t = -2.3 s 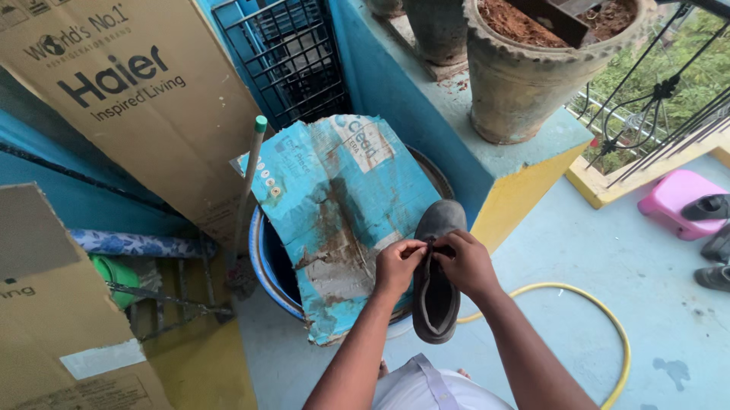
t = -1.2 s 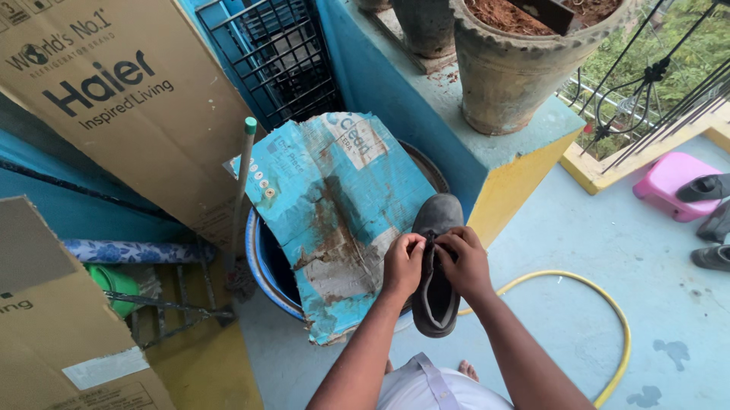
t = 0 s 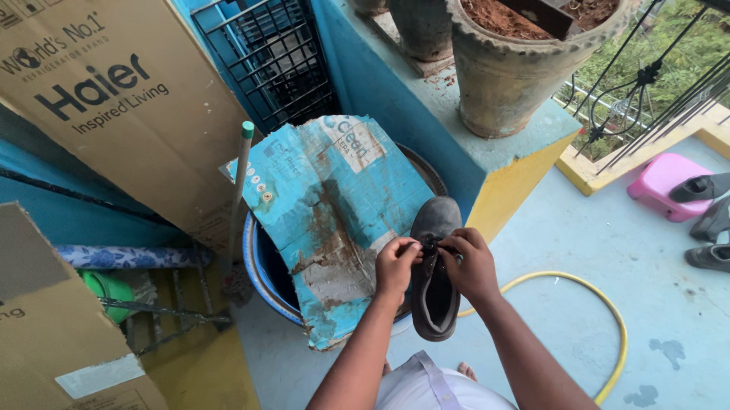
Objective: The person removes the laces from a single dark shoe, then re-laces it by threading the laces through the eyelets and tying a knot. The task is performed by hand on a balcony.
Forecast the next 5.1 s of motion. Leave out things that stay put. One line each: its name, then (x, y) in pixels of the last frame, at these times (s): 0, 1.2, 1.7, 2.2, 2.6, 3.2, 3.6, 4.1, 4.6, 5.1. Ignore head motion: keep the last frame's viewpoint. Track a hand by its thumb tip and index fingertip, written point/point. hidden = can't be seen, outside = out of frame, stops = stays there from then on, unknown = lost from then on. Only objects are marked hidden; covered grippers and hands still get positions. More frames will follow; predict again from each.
black shoelace: (430, 243) (441, 246) (441, 246) (442, 247) (444, 246) (438, 245) (430, 244) (433, 245) (448, 240) (448, 239)
left hand: (416, 245)/(419, 244) (428, 250)/(424, 240) (420, 244)/(421, 243) (418, 245)/(418, 244) (420, 245)/(419, 245) (417, 244)/(412, 247) (376, 239)/(384, 239) (422, 246)/(417, 244) (439, 247)/(436, 231) (446, 245)/(441, 235)
right hand: (441, 251)/(443, 243) (455, 260)/(468, 252) (463, 263)/(473, 260) (464, 263)/(465, 262) (476, 262)/(477, 261) (458, 260)/(461, 250) (454, 259)/(461, 249) (444, 254)/(444, 241) (461, 228)/(462, 228) (462, 228)/(461, 218)

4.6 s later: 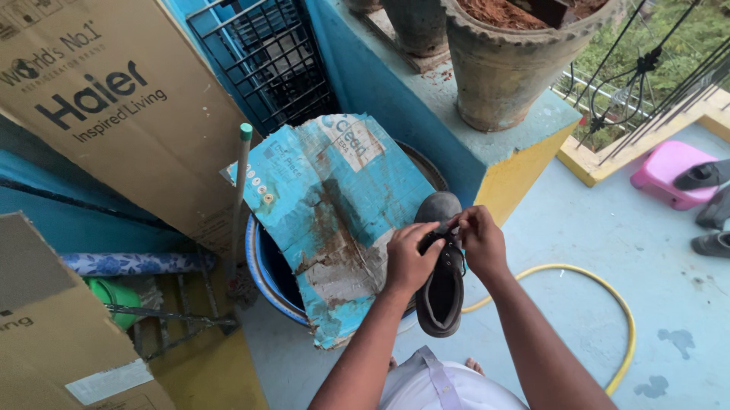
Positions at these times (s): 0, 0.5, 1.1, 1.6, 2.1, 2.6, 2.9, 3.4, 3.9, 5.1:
black shoelace: (448, 233) (449, 233) (447, 231) (446, 239) (440, 243) (437, 238) (438, 238) (441, 238) (435, 238) (427, 237)
left hand: (440, 241)/(436, 225) (447, 239)/(441, 229) (432, 231)/(427, 234) (425, 243)/(422, 235) (423, 242)/(422, 242) (424, 242)/(424, 239) (419, 236)/(421, 236) (428, 243)/(423, 244) (411, 243)/(408, 235) (413, 237)/(413, 236)
right hand: (462, 221)/(462, 222) (462, 222)/(462, 212) (464, 223)/(466, 220) (483, 234)/(496, 221) (452, 245)/(455, 240) (440, 247)/(452, 252) (445, 252)/(455, 256) (455, 228)/(457, 227) (450, 234)/(452, 222) (429, 248)/(440, 254)

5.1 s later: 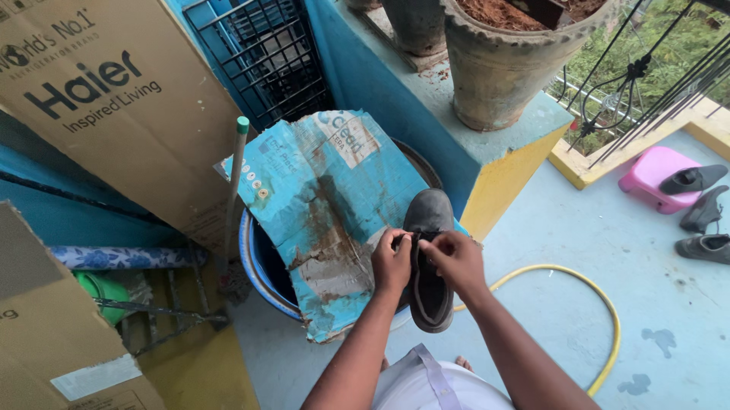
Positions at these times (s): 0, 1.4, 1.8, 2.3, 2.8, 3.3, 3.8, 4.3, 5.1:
black shoelace: (422, 236) (423, 237) (425, 238) (464, 242) (417, 243) (466, 247) (453, 246) (455, 246) (437, 235)
left hand: (407, 236)/(407, 234) (387, 238)/(389, 239) (390, 242)/(386, 244) (394, 240)/(381, 224) (468, 221)/(479, 216) (434, 238)/(426, 222) (412, 256)/(410, 258) (427, 245)/(420, 246) (431, 237)/(423, 236)
right hand: (424, 247)/(434, 253) (446, 244)/(452, 241) (457, 245)/(465, 241) (533, 252)/(531, 247) (499, 227)/(490, 221) (498, 251)/(495, 251) (480, 253)/(478, 238) (465, 242)/(468, 235) (437, 245)/(443, 230)

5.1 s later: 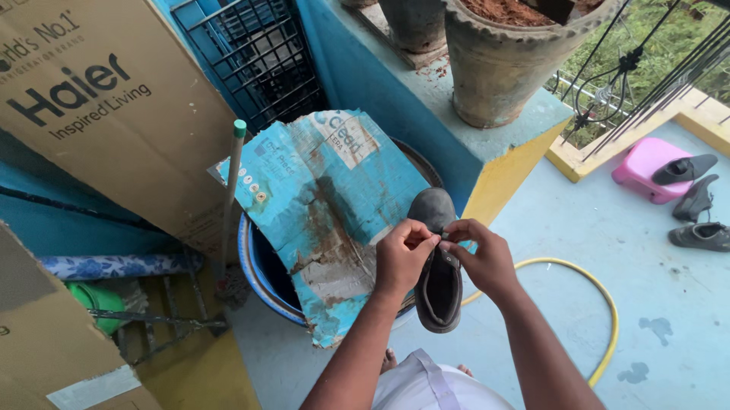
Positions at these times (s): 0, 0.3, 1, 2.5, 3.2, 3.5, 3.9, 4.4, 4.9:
black shoelace: (441, 236) (438, 234) (441, 241) (443, 239) (432, 237) (427, 237) (427, 238) stops
left hand: (436, 237)/(428, 236) (433, 241)/(431, 230) (430, 245)/(431, 239) (433, 233)/(426, 228) (418, 247)/(420, 240) (416, 248)/(421, 241) (417, 249)/(421, 241) (420, 248)/(426, 245) (424, 248)/(421, 243)
right hand: (442, 245)/(448, 230) (442, 246)/(446, 238) (437, 252)/(442, 230) (444, 243)/(444, 231) (443, 249)/(440, 242) (432, 251)/(437, 243) (429, 250)/(437, 242) (431, 249)/(441, 243) (436, 250)/(445, 243)

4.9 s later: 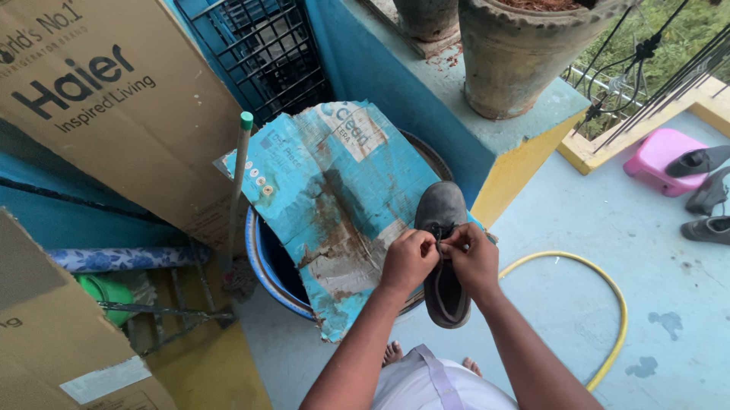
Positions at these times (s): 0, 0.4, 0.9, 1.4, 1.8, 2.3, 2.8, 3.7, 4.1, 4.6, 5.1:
black shoelace: (439, 239) (440, 237) (450, 236) (438, 233) (436, 235) (435, 236) (435, 236) (438, 235) (401, 249) (389, 237) (395, 245)
left hand: (433, 245)/(430, 240) (433, 242)/(431, 241) (422, 244)/(425, 239) (426, 244)/(431, 236) (425, 246)/(430, 239) (427, 247)/(431, 241) (424, 246)/(432, 241) (428, 242)/(427, 241) (350, 226)/(354, 224) (301, 253)/(301, 253) (314, 259)/(311, 260)
right hand: (445, 248)/(454, 240) (444, 246)/(453, 235) (477, 224)/(472, 227) (440, 241)/(441, 236) (438, 249)/(440, 242) (434, 248)/(447, 239) (436, 248)/(449, 247) (446, 247)/(454, 237) (413, 215)/(413, 210) (345, 243)/(341, 244) (350, 256)/(345, 249)

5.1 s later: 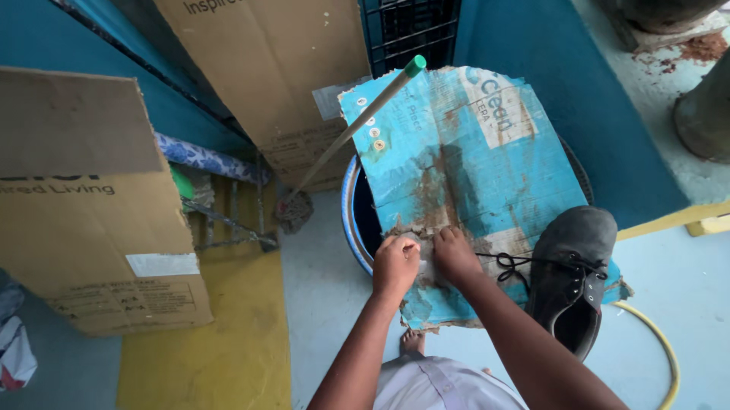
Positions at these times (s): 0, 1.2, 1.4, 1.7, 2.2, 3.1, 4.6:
dark leather shoe: (569, 280) (569, 280) (569, 280) (569, 280) (569, 280) (551, 288) (551, 277)
black shoelace: (510, 264) (536, 305) (537, 311) (542, 310) (546, 309) (630, 296) (586, 276)
left hand: (417, 248)/(413, 248) (518, 256)/(509, 262) (514, 254)/(501, 265) (511, 247)/(496, 277) (513, 257)/(510, 250) (615, 302)/(571, 289) (566, 284)/(569, 273)
right hand: (442, 252)/(438, 243) (531, 281)/(535, 270) (531, 288)/(532, 277) (525, 282)/(527, 273) (525, 262)/(528, 254) (704, 288)/(697, 279) (603, 299)/(609, 291)

